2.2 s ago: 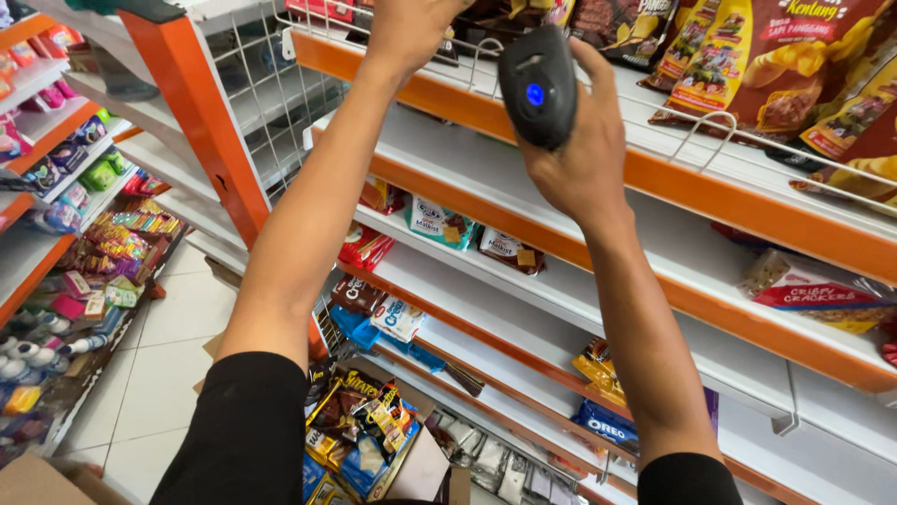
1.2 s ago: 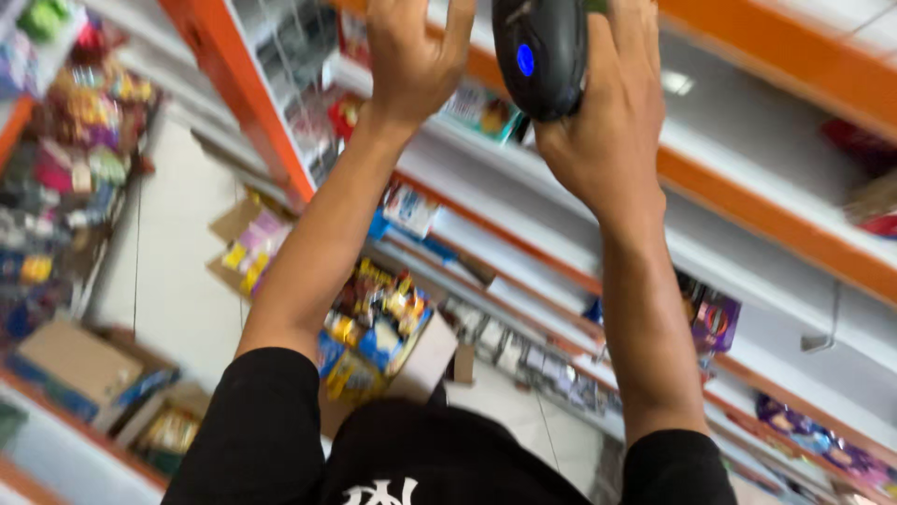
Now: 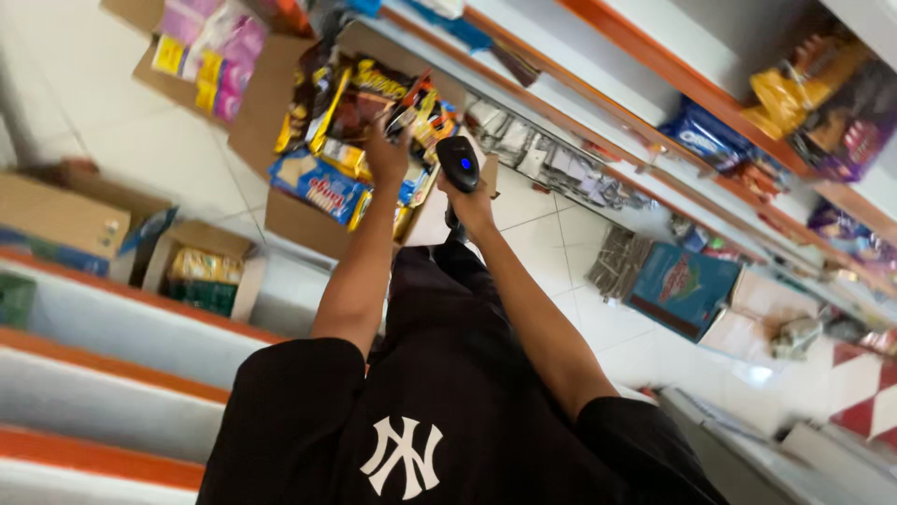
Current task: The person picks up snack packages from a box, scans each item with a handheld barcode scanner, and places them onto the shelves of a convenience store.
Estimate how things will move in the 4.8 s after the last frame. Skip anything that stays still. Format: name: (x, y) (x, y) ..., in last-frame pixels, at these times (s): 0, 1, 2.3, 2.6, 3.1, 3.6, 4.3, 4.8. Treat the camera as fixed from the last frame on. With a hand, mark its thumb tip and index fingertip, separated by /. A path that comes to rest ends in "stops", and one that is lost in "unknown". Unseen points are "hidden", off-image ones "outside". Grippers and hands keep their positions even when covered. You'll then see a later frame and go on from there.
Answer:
black handheld barcode scanner: (458, 161) (689, 314) (815, 443) (833, 441) (795, 359) (797, 313) (889, 384) (879, 385)
orange and black Piattos snack bag: (416, 112) (653, 294) (828, 421) (857, 423) (839, 356) (854, 340) outside outside
green and white checked cloth: hidden (807, 332) (807, 332) (807, 332) (807, 332) (823, 331) outside (866, 395)
left hand: (412, 132)/(391, 114) (657, 248)/(644, 244) (825, 413)/(834, 384) (854, 448)/(873, 411) (792, 351)/(798, 331) (815, 335)/(812, 318) (863, 375)/(886, 355) outside
right hand: (441, 182)/(447, 182) (662, 314)/(668, 300) (798, 426)/(802, 424) (833, 426)/(834, 420) (783, 357)/(780, 356) (779, 315)/(790, 315) (874, 381)/(885, 376) (866, 384)/(875, 379)

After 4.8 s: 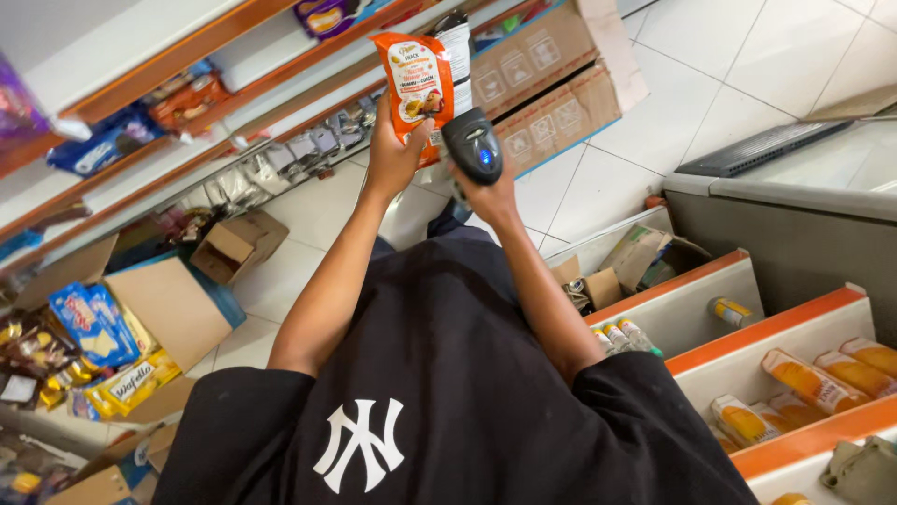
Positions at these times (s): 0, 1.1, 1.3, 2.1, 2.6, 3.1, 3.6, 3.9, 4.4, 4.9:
black handheld barcode scanner: (474, 146) (234, 173) (206, 211) (41, 336) outside outside outside outside outside outside
orange and black Piattos snack bag: (425, 84) (195, 220) (193, 215) (85, 361) (37, 446) (7, 383) outside outside outside outside
green and white checked cloth: (455, 180) (228, 223) (225, 245) (124, 338) (20, 384) outside stops
left hand: (431, 124)/(412, 88) (200, 259)/(217, 231) (216, 249)/(198, 227) (101, 384)/(98, 359) (60, 464)/(72, 463) (13, 409)/(22, 385) outside/(6, 357) outside/(0, 363) outside outside
right hand: (453, 164)/(464, 145) (243, 228)/(229, 191) (215, 251)/(202, 228) (61, 359)/(55, 342) (16, 399)/(21, 382) (7, 379)/(16, 362) outside outside outside outside/(1, 415)

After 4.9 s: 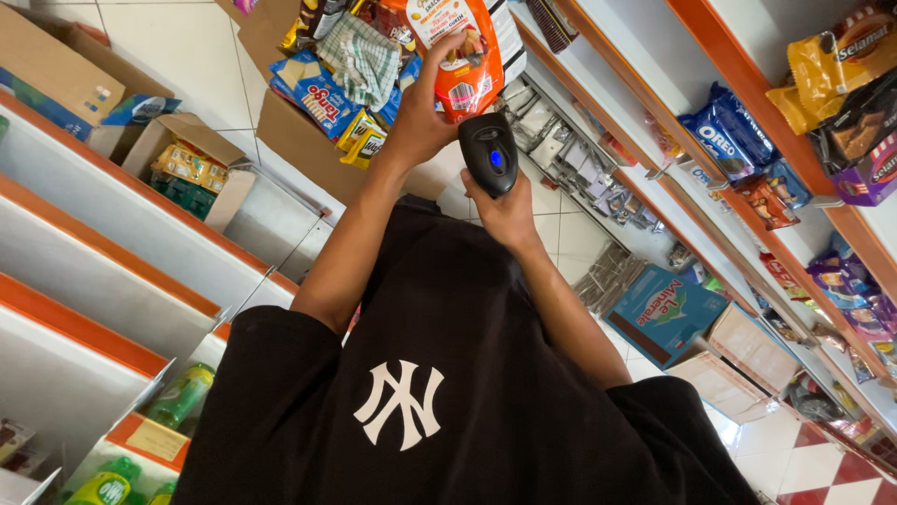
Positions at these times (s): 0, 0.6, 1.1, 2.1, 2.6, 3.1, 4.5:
black handheld barcode scanner: (489, 151) (580, 119) (770, 127) hidden hidden hidden hidden
orange and black Piattos snack bag: (462, 49) (489, 58) (730, 54) hidden hidden hidden hidden
left hand: (492, 119)/(459, 36) (491, 105)/(483, 70) (643, 113)/(672, 31) unknown
right hand: (464, 174)/(471, 172) (540, 140)/(552, 140) (685, 117)/(728, 98) unknown

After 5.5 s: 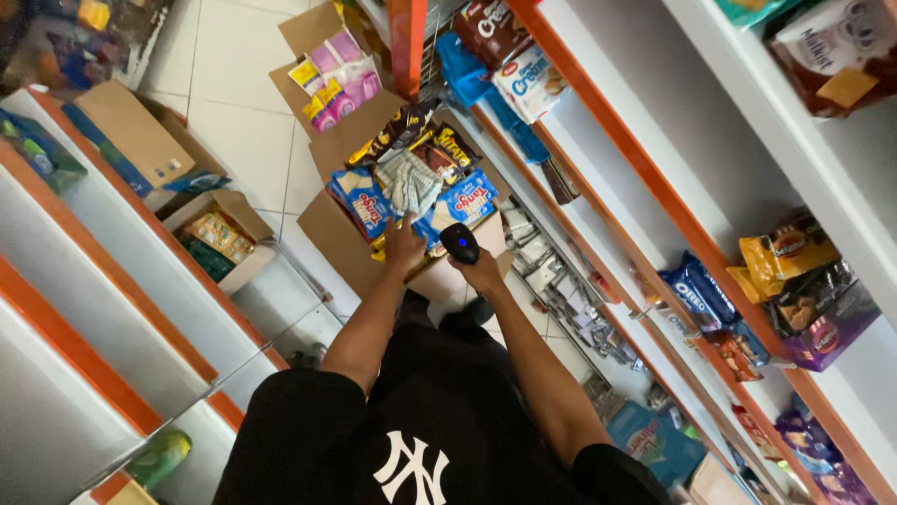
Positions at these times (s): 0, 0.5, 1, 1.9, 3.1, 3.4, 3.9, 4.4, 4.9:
black handheld barcode scanner: (460, 243) (474, 236) (486, 230) (524, 209) (637, 245) (637, 243) (630, 250) (573, 244) (619, 251)
dark brown Chitato chip bag: (447, 153) (447, 153) (447, 153) (482, 182) (587, 165) (608, 148) (584, 136) (572, 119) (642, 151)
left hand: (427, 237)/(414, 210) (428, 231)/(424, 204) (461, 186)/(438, 144) (464, 208)/(465, 190) (561, 202)/(567, 142) (544, 181)/(526, 132) (561, 184)/(563, 168) (557, 157)/(559, 147) (596, 192)/(591, 146)
right hand: (449, 261)/(457, 254) (460, 252)/(466, 256) (467, 241)/(469, 237) (501, 218)/(509, 215) (598, 235)/(619, 228) (596, 228)/(621, 222) (592, 235)/(608, 230) (541, 249)/(541, 255) (578, 245)/(590, 237)

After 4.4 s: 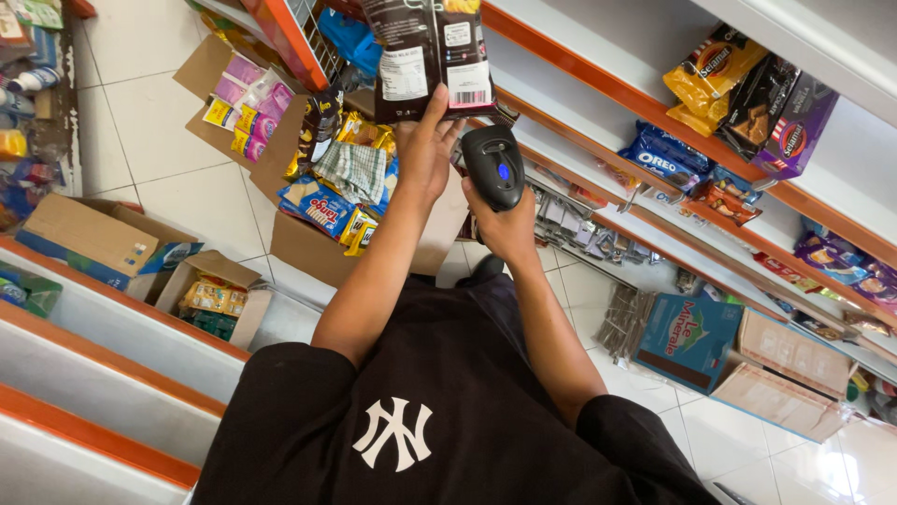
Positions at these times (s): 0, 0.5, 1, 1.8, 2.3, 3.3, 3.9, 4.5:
black handheld barcode scanner: (493, 166) (532, 150) (647, 65) outside hidden hidden hidden (429, 112)
dark brown Chitato chip bag: (428, 53) (483, 47) (586, 13) outside hidden hidden hidden hidden
left hand: (441, 95)/(445, 85) (479, 108)/(453, 68) (511, 144)/(498, 46) outside unknown
right hand: (466, 185)/(472, 190) (491, 164)/(503, 151) (570, 87)/(610, 43) outside unknown

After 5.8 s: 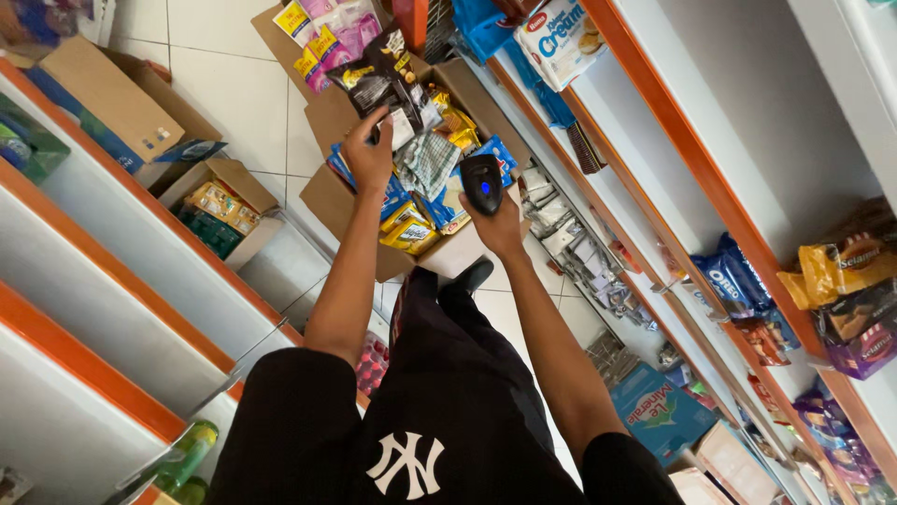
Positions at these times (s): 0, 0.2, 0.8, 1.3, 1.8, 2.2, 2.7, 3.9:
black handheld barcode scanner: (482, 182) (520, 187) (691, 333) (728, 457) (719, 464) (724, 463) (696, 443) (687, 440)
dark brown Chitato chip bag: (387, 88) (443, 138) (655, 247) (746, 366) (739, 388) (736, 392) (716, 352) (718, 358)
left hand: (390, 123)/(386, 110) (420, 158)/(415, 147) (619, 288)/(620, 224) (668, 367)/(681, 365) (690, 412)/(689, 389) (692, 409)/(687, 394) (695, 357)/(689, 341) (683, 379)/(680, 346)
right hand: (462, 198)/(478, 188) (491, 200)/(499, 201) (654, 313)/(669, 309) (692, 421)/(713, 426) (688, 438)/(708, 438) (689, 432)/(711, 436) (668, 421)/(672, 418) (651, 424)/(659, 413)

